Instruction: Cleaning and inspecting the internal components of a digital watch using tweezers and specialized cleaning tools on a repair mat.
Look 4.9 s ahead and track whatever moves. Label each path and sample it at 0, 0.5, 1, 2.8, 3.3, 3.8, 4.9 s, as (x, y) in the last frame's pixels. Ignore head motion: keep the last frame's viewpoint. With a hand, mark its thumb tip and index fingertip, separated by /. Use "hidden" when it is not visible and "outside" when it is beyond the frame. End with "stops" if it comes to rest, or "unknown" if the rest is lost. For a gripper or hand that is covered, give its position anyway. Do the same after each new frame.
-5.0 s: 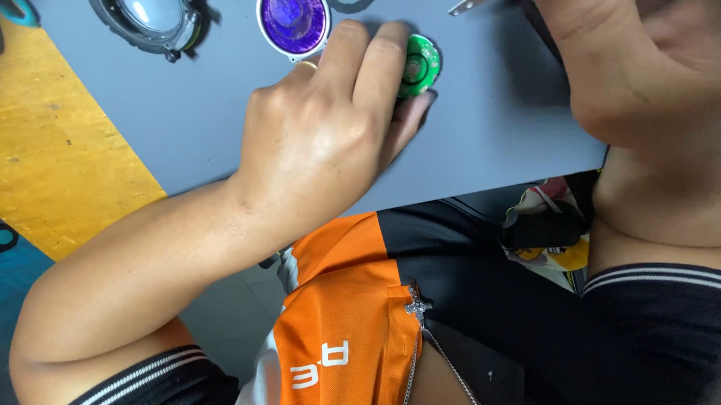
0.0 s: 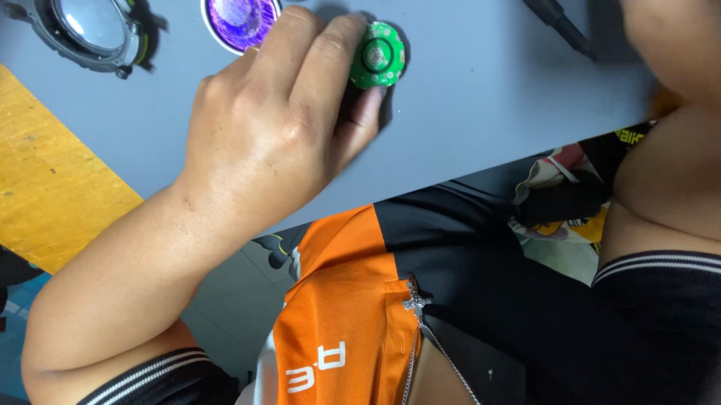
round green watch circuit board: (376, 55) (370, 80) (363, 91) (362, 89) (364, 92) (348, 101) (348, 101)
gray precision screwdriver: (550, 13) (533, 44) (592, 29) hidden hidden hidden (451, 37)
left hand: (367, 74)/(355, 21) (363, 100)/(347, 51) (360, 114)/(335, 67) (357, 117)/(339, 57) (359, 121)/(339, 54) (394, 224)/(373, 122) (355, 149)/(353, 111)
right hand: (589, 6)/(619, 21) (547, 40)/(489, 50) (525, 26)/(505, 5) unknown

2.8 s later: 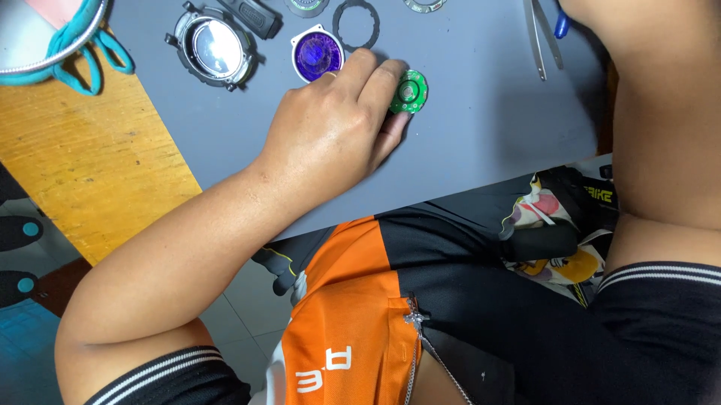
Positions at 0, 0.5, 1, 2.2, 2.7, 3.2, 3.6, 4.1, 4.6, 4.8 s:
round green watch circuit board: (407, 91) (408, 93) (407, 86) (407, 86) (407, 86) (407, 86) (407, 72) (409, 54) (399, 41) (400, 40)
gray precision screwdriver: hidden hidden hidden (472, 53) (455, 52) (540, 52) (587, 68) (498, 18) (485, 32) (487, 31)
left hand: (399, 113)/(394, 69) (401, 115)/(395, 66) (439, 158)/(432, 87) (407, 120)/(407, 96) (405, 114)/(404, 90) (402, 119)/(402, 45) (400, 95)/(398, 50) (408, 83)/(400, 47) (398, 69)/(393, 47) (399, 69)/(393, 47)

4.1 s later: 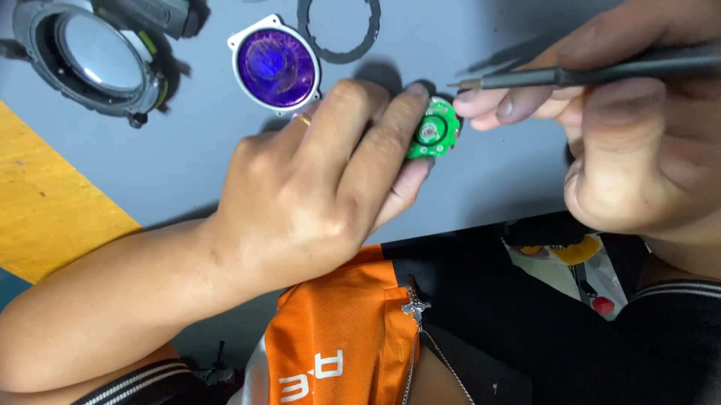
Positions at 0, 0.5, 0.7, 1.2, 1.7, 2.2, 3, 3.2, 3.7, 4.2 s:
round green watch circuit board: (431, 128) (415, 106) (418, 106) (419, 112) (420, 113) (419, 115) (423, 118) (422, 121) (425, 132) (429, 132)
gray precision screwdriver: (608, 71) (572, 80) (575, 72) (580, 69) (580, 68) (567, 60) (560, 70) (556, 72) (556, 64) (562, 66)
left hand: (423, 147)/(417, 82) (410, 137)/(405, 78) (411, 140)/(405, 78) (411, 135)/(403, 84) (412, 134)/(403, 85) (412, 133)/(403, 84) (397, 114)/(415, 88) (396, 108)/(416, 91) (398, 123)/(416, 95) (416, 144)/(418, 96)
right hand: (643, 85)/(571, 46) (581, 79)/(549, 56) (597, 71)/(546, 54) (626, 110)/(493, 130) (572, 92)/(504, 97) (584, 62)/(500, 119) (577, 72)/(523, 68) (570, 73)/(494, 112) (511, 98)/(491, 137) (571, 96)/(497, 135)

